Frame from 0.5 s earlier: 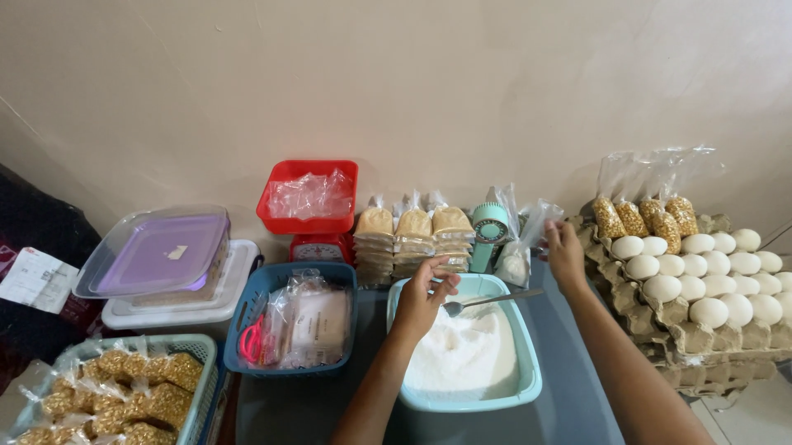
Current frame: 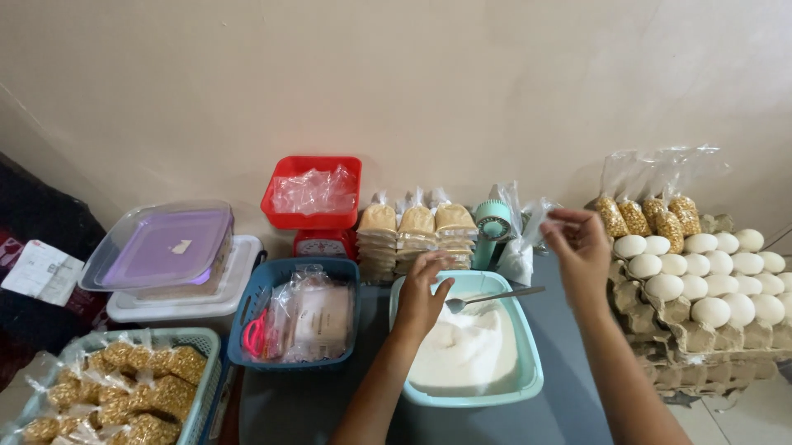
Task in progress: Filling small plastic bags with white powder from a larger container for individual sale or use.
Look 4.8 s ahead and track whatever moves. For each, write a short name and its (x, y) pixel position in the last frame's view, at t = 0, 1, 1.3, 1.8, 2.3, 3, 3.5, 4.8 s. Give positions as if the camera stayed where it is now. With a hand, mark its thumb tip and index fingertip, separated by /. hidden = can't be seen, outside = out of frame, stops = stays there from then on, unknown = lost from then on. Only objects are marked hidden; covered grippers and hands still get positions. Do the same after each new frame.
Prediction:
small empty clear plastic bag: hidden hidden (305, 290) (306, 264) (316, 239) (417, 254) (431, 258) (447, 267)
left hand: (453, 280)/(453, 263) (349, 286)/(351, 272) (323, 301)/(325, 296) (294, 243)/(305, 244) (307, 218)/(316, 217) (388, 228)/(379, 221) (383, 252)/(372, 220) (449, 256)/(444, 258)
right hand: (540, 228)/(556, 217) (453, 310)/(460, 315) (455, 311)/(455, 314) (454, 311)/(455, 315) (455, 305)/(452, 307) (460, 274)/(457, 268) (472, 251)/(469, 250) (458, 259)/(457, 254)

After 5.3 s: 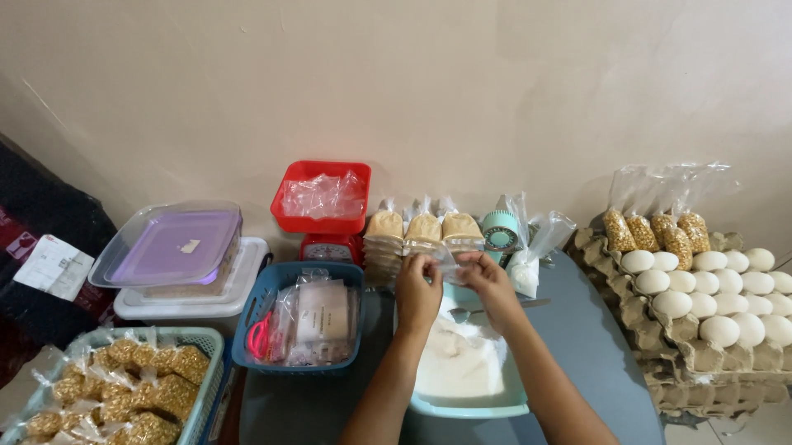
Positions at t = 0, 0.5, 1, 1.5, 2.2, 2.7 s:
small empty clear plastic bag: (447, 269) (466, 272) (462, 271) (456, 272) (458, 272) (450, 272)
left hand: (431, 269)/(434, 265) (455, 277)/(461, 273) (450, 273)/(451, 269) (446, 277)/(442, 268) (444, 275)/(436, 277) (431, 274)/(431, 266)
right hand: (457, 272)/(457, 258) (476, 266)/(474, 254) (469, 274)/(471, 260) (460, 281)/(460, 262) (460, 282)/(462, 261) (454, 278)/(455, 261)

